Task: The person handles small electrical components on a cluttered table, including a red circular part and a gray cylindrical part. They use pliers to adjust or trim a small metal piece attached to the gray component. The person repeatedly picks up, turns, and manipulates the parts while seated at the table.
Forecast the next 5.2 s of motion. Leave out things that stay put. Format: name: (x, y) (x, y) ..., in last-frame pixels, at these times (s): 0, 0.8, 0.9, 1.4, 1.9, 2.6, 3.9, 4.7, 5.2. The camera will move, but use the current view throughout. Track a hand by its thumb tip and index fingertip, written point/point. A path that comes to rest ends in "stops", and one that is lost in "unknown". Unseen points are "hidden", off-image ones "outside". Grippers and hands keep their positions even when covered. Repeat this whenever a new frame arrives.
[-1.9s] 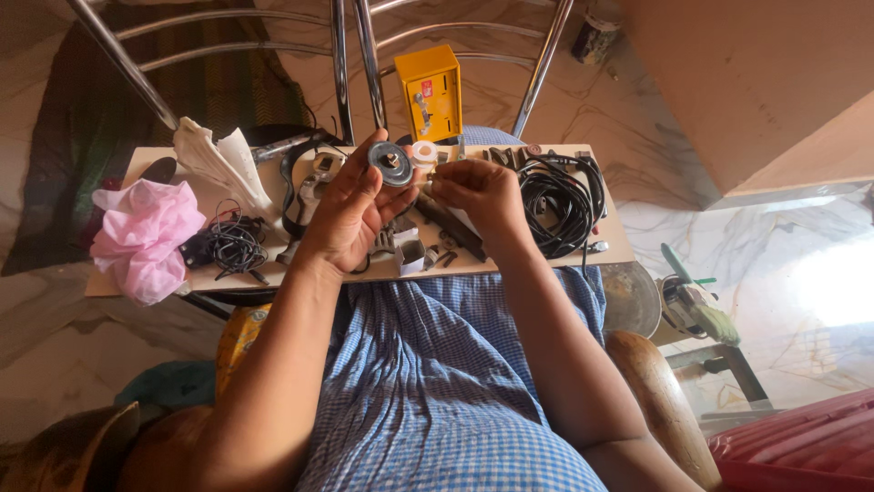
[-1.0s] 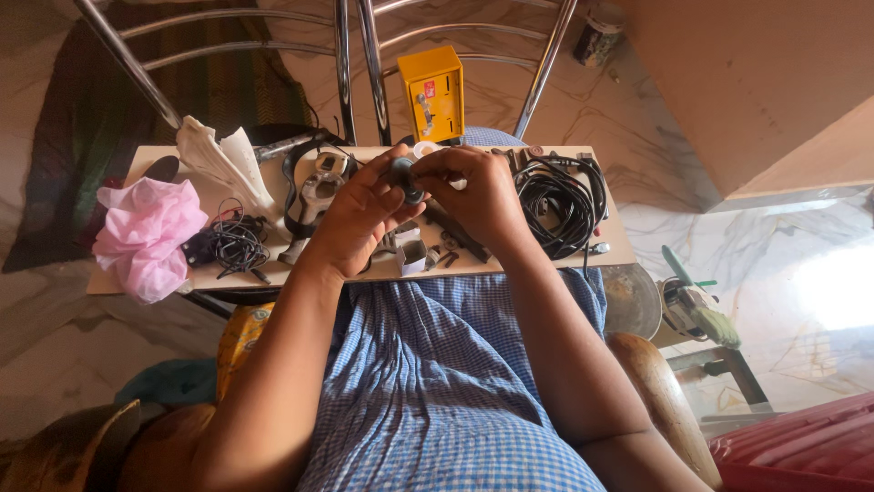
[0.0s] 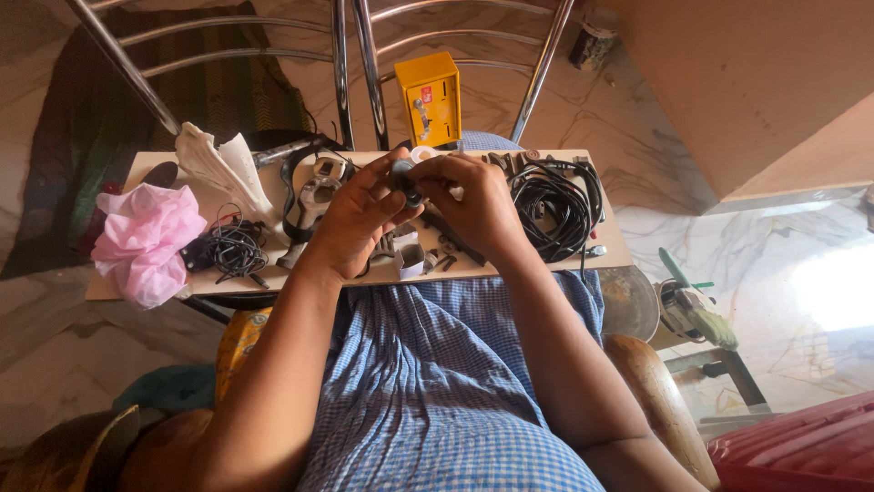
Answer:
right hand: (419, 187)/(415, 170) (414, 181)/(426, 180) (415, 179)/(428, 179) (418, 180)/(429, 180) (419, 184)/(432, 185) (420, 187)/(432, 181) (422, 195)/(430, 178) (416, 187)/(431, 191) (418, 196)/(428, 190)

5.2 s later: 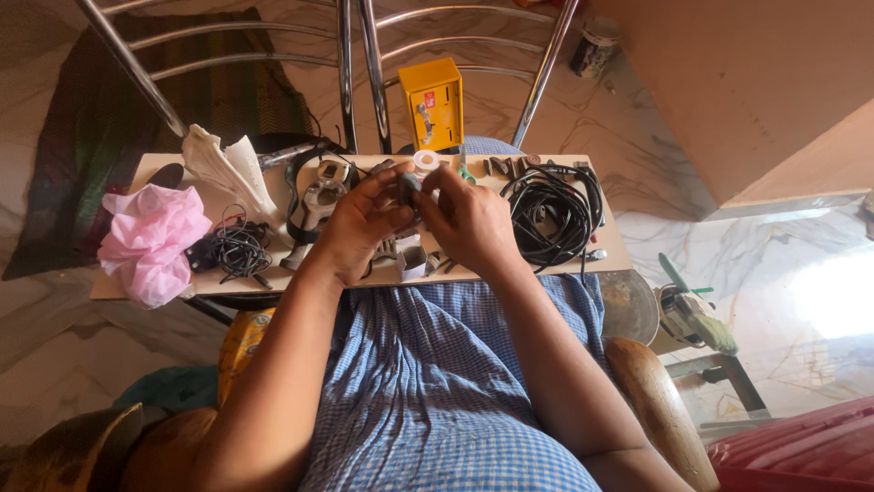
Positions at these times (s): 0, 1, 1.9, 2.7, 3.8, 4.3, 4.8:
right hand: (420, 200)/(430, 194) (429, 204)/(432, 189) (420, 201)/(431, 200) (424, 203)/(429, 186) (426, 201)/(432, 181) (447, 198)/(440, 180) (431, 202)/(435, 181)

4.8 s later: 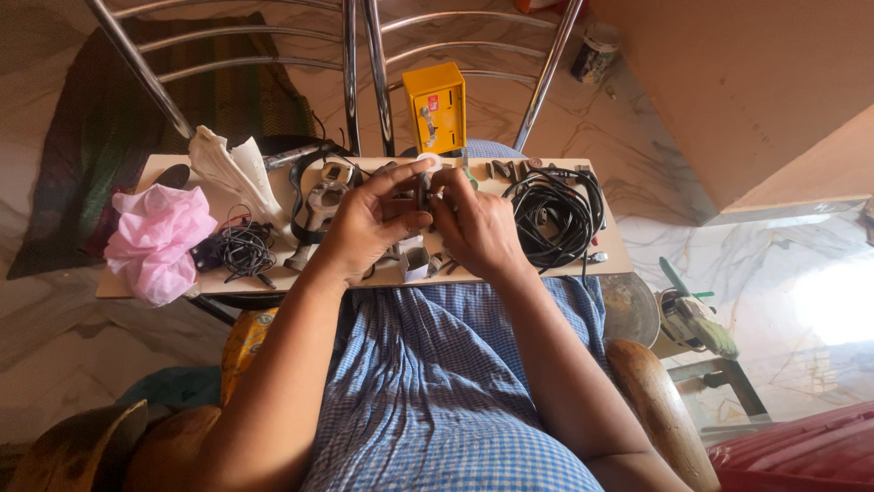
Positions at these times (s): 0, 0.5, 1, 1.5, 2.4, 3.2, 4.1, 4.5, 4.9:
round red reflector with gray back: (422, 190) (402, 170) (376, 153) (393, 170) (368, 165) (403, 188) (410, 199) (431, 188) (546, 136)
left hand: (426, 222)/(427, 165) (387, 181)/(388, 134) (349, 153)/(371, 132) (375, 178)/(386, 146) (331, 165)/(372, 160) (370, 181)/(410, 181) (395, 196)/(405, 184) (379, 184)/(394, 169) (374, 175)/(397, 171)
right hand: (435, 202)/(440, 182) (453, 184)/(448, 161) (450, 178)/(462, 143) (396, 213)/(413, 175) (455, 187)/(453, 179) (409, 205)/(423, 169) (417, 204)/(421, 193) (443, 187)/(442, 189) (552, 152)/(535, 151)

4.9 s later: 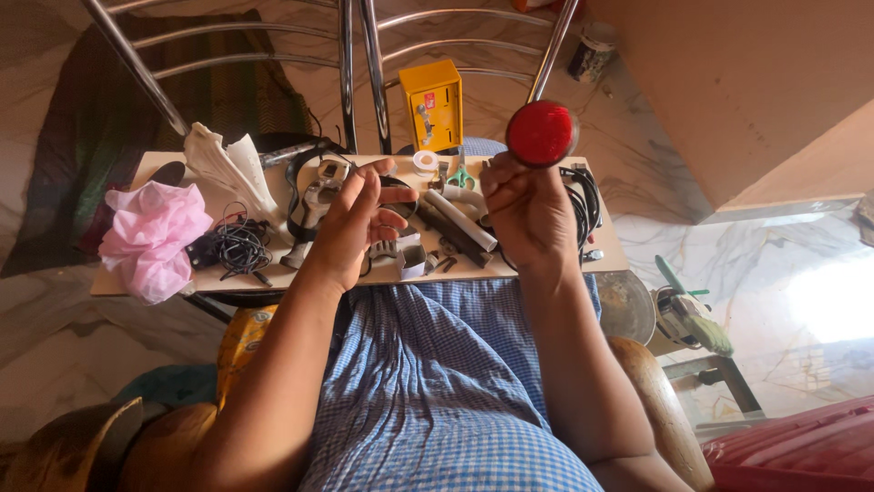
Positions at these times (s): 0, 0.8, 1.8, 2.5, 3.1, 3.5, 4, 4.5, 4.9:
round red reflector with gray back: (542, 134) (504, 149) (392, 197) (392, 197) (402, 204) (442, 115) (543, 87) (432, 168) (426, 189)
small white cardboard box: (411, 261) (411, 261) (411, 261) (358, 207) (352, 225) (368, 234) (383, 226) (482, 237) (459, 239)
left hand: (371, 173)/(394, 169) (371, 177)/(394, 171) (351, 217)/(360, 218) (381, 235)/(354, 218) (374, 256)/(347, 235) (376, 269)/(359, 230) (369, 239)/(351, 204) (437, 199)/(424, 140) (431, 219)/(425, 166)
right hand: (549, 150)/(532, 149) (529, 147)/(506, 154) (432, 283)/(439, 268) (425, 190)/(429, 184) (401, 214)/(401, 203) (456, 120)/(460, 116) (561, 98)/(550, 97) (446, 181)/(444, 174) (441, 200)/(440, 191)

